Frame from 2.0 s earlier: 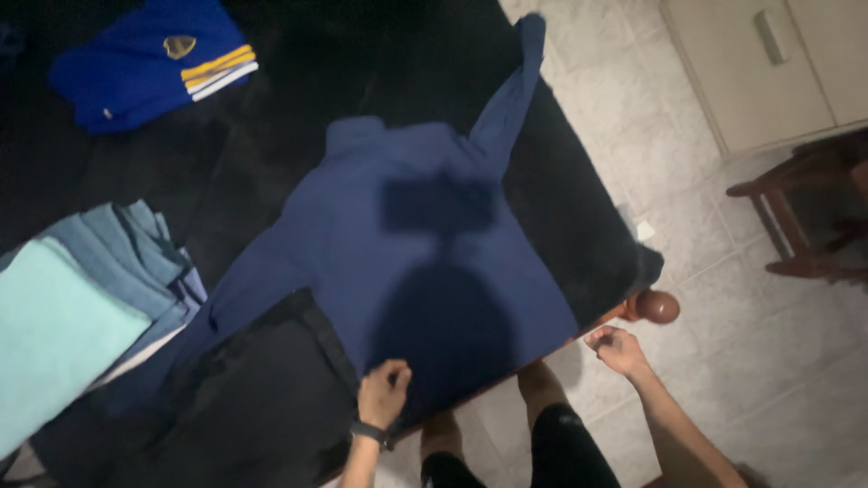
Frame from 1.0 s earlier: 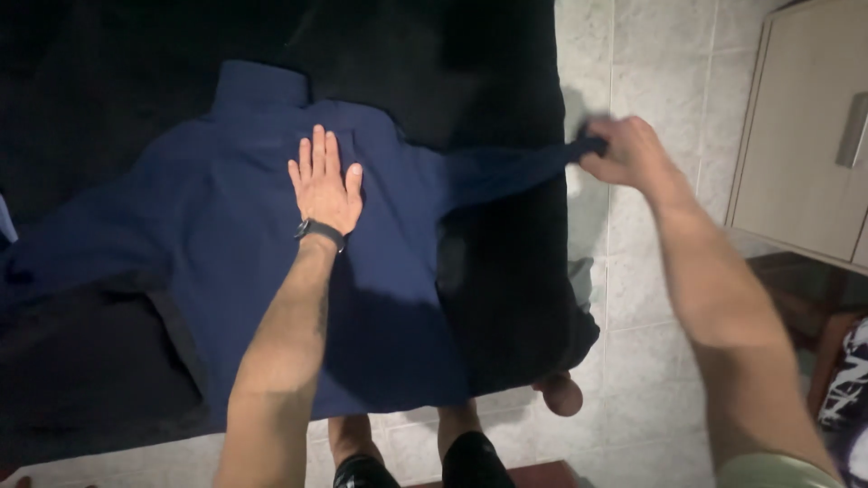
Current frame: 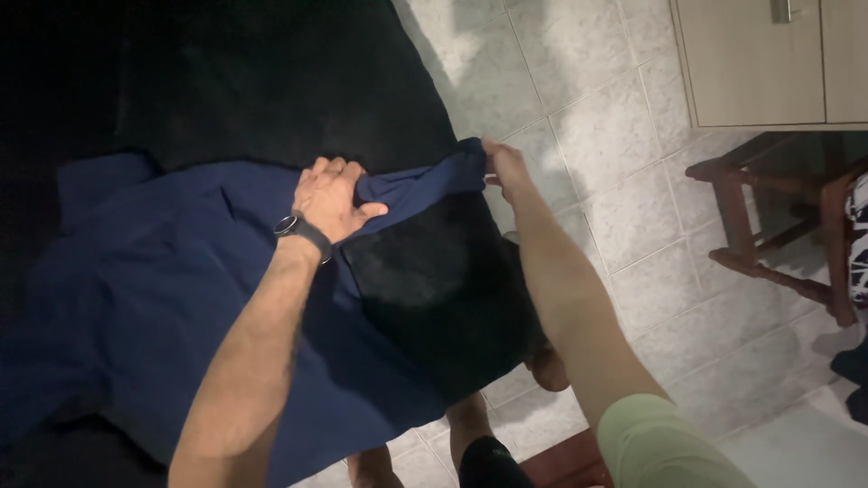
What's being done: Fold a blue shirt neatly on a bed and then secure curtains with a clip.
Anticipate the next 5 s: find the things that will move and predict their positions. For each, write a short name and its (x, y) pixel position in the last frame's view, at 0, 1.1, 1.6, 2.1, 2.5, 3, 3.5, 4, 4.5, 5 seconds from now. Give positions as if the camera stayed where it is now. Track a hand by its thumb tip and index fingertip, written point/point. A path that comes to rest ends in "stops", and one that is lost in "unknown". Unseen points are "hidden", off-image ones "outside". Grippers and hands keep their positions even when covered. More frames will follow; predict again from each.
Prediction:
navy blue long-sleeved shirt: (224, 312) (247, 299) (252, 304) (243, 317) (240, 305) (246, 306) (253, 296) (272, 298) (259, 298) (284, 297)
left hand: (379, 208)/(357, 170) (362, 156)/(360, 155) (454, 183)/(456, 145) (461, 197)/(456, 159) stops
right hand: (487, 139)/(480, 148) (619, 125)/(614, 128) (517, 140)/(525, 129) (475, 176)/(472, 178) (499, 187)/(493, 185) (552, 153)/(549, 155) (590, 128)/(573, 130) (567, 189)/(557, 157) (581, 173)/(585, 168) (602, 145)/(603, 150)

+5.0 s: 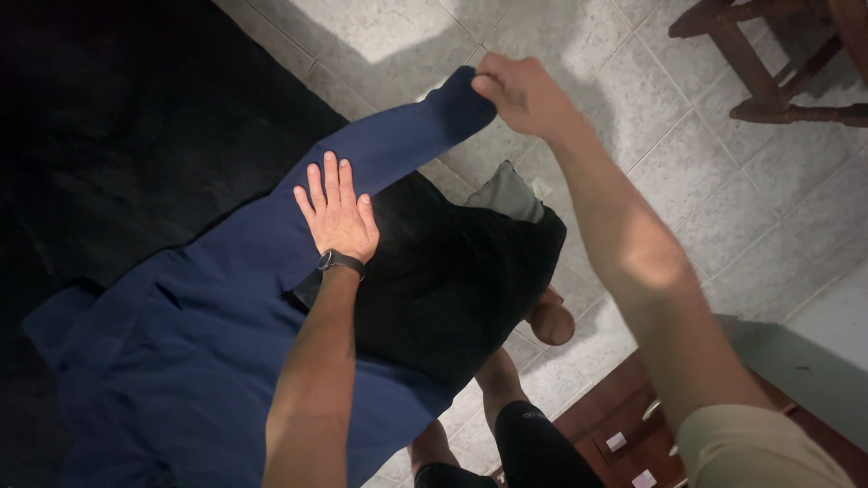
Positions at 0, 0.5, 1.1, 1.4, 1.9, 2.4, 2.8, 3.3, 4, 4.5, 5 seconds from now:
navy blue long-sleeved shirt: (214, 366) (215, 366) (210, 383) (221, 381) (190, 467) (207, 444) (221, 414) (221, 384) (197, 386) (263, 358) (212, 406)
left hand: (365, 198)/(343, 163) (366, 197)/(343, 161) (397, 131)/(376, 116) (378, 124)/(376, 113) (52, 422)/(25, 390) outside outside (132, 315)/(101, 312) (191, 337)/(137, 322) (230, 327)/(183, 300) outside
right hand: (477, 81)/(484, 85) (483, 72)/(482, 87) (408, 147)/(405, 132) (430, 317)/(429, 308) (392, 421)/(395, 398) (362, 474)/(330, 454) (339, 486)/(348, 451) (379, 433)/(390, 426) (344, 445)/(357, 438) (386, 435)/(380, 425) (184, 368)/(145, 336)

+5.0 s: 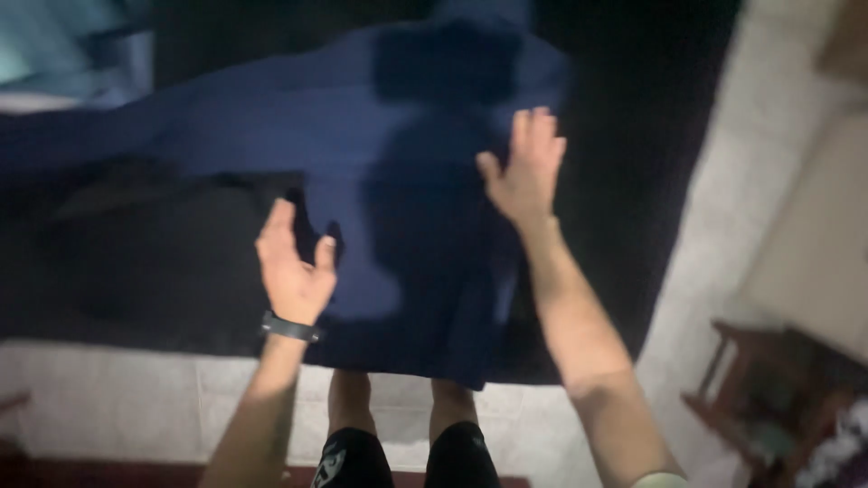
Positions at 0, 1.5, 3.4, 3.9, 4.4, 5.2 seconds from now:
navy blue long-sleeved shirt: (414, 190) (414, 190) (344, 241) (345, 214) (472, 213) (478, 222)
left hand: (328, 234)/(288, 197) (425, 361)/(430, 329) (292, 359)/(286, 343) (290, 380)/(287, 356) (399, 399)/(403, 375) (415, 354)/(391, 346)
right hand: (485, 157)/(526, 113) (413, 431)/(413, 419) unknown

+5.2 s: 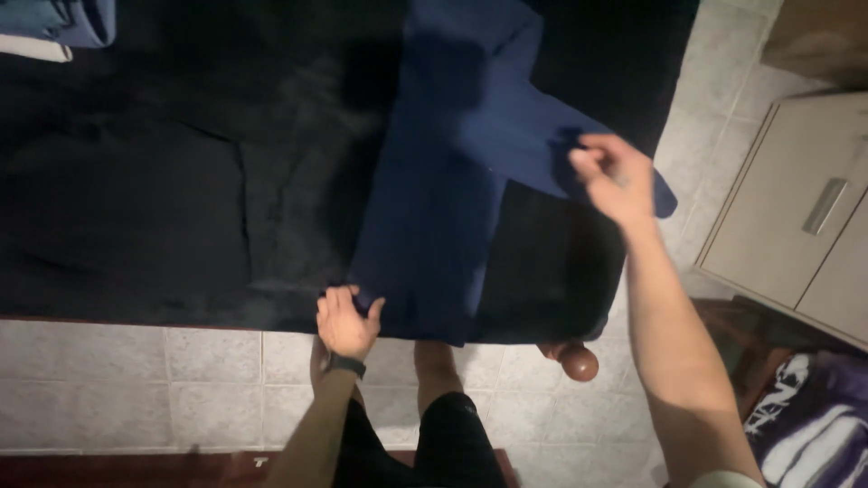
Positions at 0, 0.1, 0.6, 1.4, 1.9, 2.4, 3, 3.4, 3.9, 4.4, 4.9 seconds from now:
navy blue long-sleeved shirt: (441, 163) (438, 158) (408, 145) (394, 156) (431, 162) (458, 154) (459, 155) (441, 164) (440, 166) (459, 125) (459, 125)
left hand: (381, 299)/(356, 291) (366, 301)/(353, 298) (316, 304)/(311, 311) (318, 347)/(314, 347) (409, 183)/(412, 165) (498, 125)/(473, 79) (497, 124)/(480, 89) (386, 95)/(416, 102) (421, 57)/(401, 37) (381, 255)/(372, 215) (366, 47)/(353, 24)
right hand: (576, 155)/(582, 140) (518, 116)/(520, 101) outside (322, 112)/(339, 58) (653, 181)/(647, 190) (654, 173)/(642, 190) (626, 168)/(650, 159) (431, 320)/(428, 319) (413, 317)/(408, 310) (416, 235)/(433, 194) (538, 64)/(572, 51)

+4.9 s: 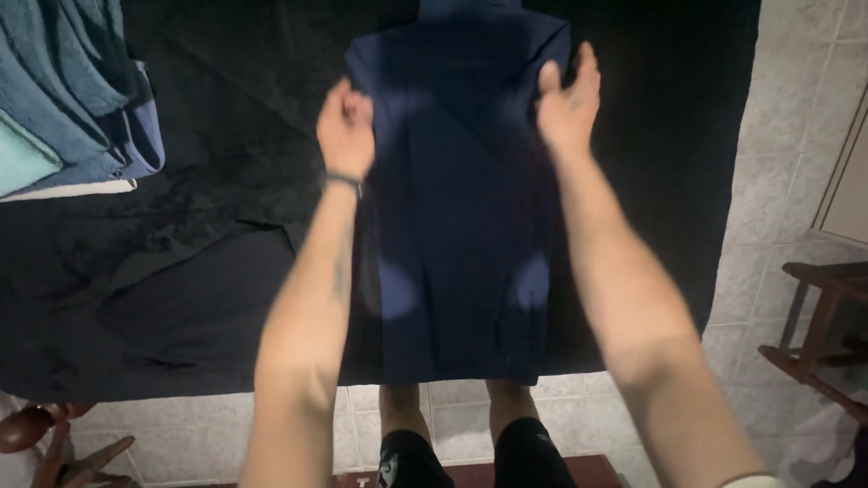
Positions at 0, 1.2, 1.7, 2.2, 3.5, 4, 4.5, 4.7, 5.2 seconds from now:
navy blue long-sleeved shirt: (461, 197) (453, 320) (457, 319) (294, 360) (165, 312) stops
left hand: (363, 98)/(346, 78) (399, 352)/(375, 331) (408, 368)/(404, 344) (279, 448)/(281, 434) outside unknown
right hand: (551, 66)/(589, 41) (522, 344)/(534, 339) (491, 352)/(499, 314) (353, 378)/(354, 315) (220, 465)/(228, 454) (484, 426)/(487, 411) (496, 480)/(508, 463) outside/(536, 451) (507, 447)/(507, 425)

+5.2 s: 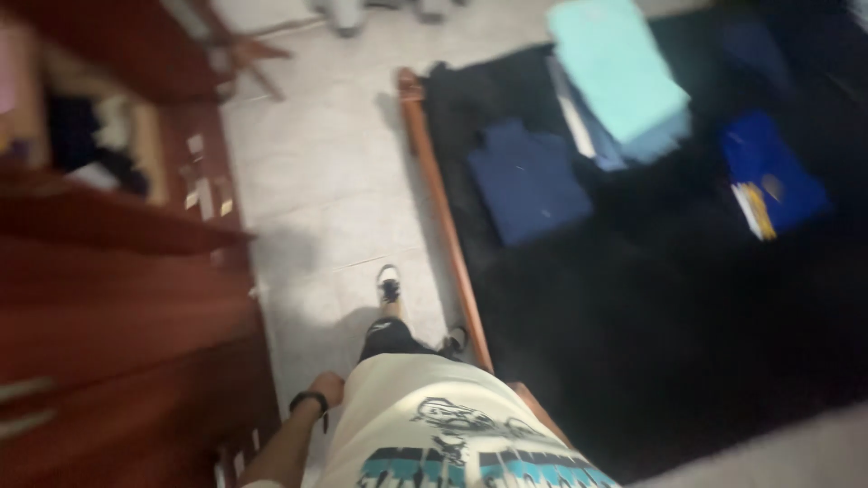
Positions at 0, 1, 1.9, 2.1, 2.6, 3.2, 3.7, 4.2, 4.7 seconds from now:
left hand: (351, 388)/(346, 392) (271, 292)/(272, 284) (319, 167)/(323, 176) (331, 160)/(328, 161) (411, 86)/(408, 96) outside outside outside outside
right hand: (495, 383)/(497, 382) (410, 191)/(409, 191) (300, 38)/(299, 40) (277, 55)/(275, 55) (258, 71)/(264, 75) outside outside outside outside

